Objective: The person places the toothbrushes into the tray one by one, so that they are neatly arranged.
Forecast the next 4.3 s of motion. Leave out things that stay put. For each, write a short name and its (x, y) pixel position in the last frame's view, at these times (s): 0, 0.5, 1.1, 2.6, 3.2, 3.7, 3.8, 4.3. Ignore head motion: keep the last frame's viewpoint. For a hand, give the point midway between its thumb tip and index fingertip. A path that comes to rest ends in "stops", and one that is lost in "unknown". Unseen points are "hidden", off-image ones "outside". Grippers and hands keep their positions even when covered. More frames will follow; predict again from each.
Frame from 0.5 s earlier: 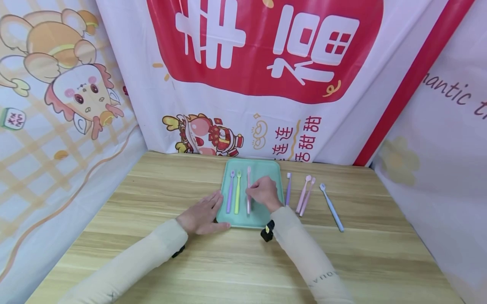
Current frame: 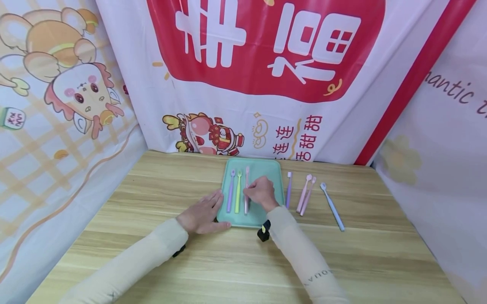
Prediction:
right hand: (243, 193) (241, 194) (241, 195) (257, 186) (289, 190) (315, 196) (319, 197) (330, 203)

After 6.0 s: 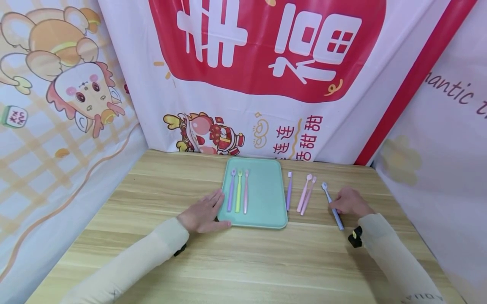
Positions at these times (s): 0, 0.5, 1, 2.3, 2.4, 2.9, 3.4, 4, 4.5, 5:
blue toothbrush: (333, 206) (331, 205) (331, 203) (311, 194) (308, 193) (293, 192) (280, 190) (266, 188) (259, 187) (257, 188)
right hand: (328, 209) (327, 207) (326, 204) (306, 195) (303, 195) (288, 193) (279, 192) (264, 190) (257, 189) (253, 191)

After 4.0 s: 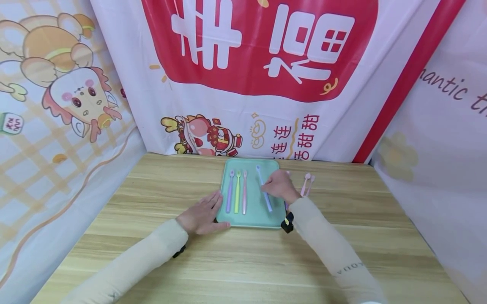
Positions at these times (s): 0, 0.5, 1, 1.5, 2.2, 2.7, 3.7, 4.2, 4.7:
blue toothbrush: (264, 188) (257, 187) (255, 189) (252, 191) stops
right hand: (262, 190) (256, 189) (251, 191) (248, 192) (248, 193) (248, 193) (250, 192) (254, 192) (269, 186)

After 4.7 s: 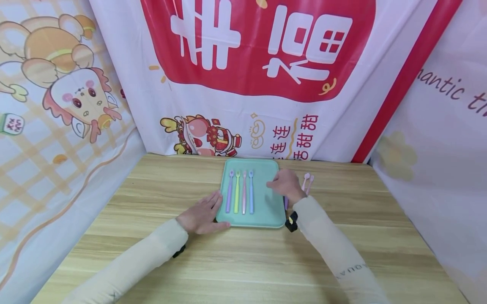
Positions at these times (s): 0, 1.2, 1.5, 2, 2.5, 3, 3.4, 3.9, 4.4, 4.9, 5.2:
purple toothbrush: (286, 200) (286, 200) (286, 200) (287, 190) (289, 190) (290, 189) (287, 188) (276, 187) (264, 187) (260, 188) (258, 190)
right hand: (268, 186) (285, 182) (283, 184) (282, 187) (284, 189) (286, 187) (283, 185) (274, 184) (263, 183) (258, 184) (256, 187)

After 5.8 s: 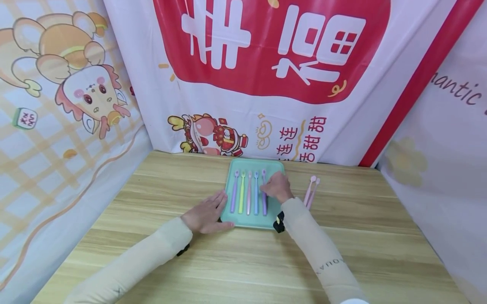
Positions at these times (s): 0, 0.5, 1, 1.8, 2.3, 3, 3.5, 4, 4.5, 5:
right hand: (261, 190) (260, 190) (260, 190) (260, 190) (263, 188) (285, 184) (301, 185) (306, 186) (304, 189) (304, 191)

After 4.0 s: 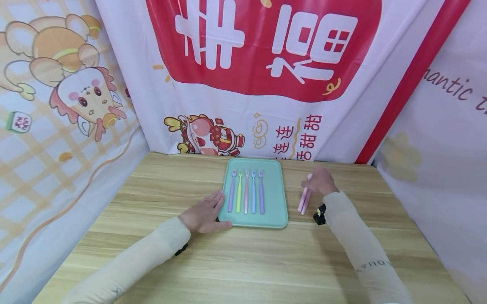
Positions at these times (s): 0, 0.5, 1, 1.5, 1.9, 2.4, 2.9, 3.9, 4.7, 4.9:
light pink toothbrush: (304, 193) (304, 193) (302, 192) (303, 192) (302, 192) (301, 193) (300, 193) (293, 186) (276, 186) (272, 187)
right hand: (302, 184) (301, 187) (300, 190) (300, 190) (298, 191) (297, 191) (296, 191) (290, 183) (272, 183) (269, 184)

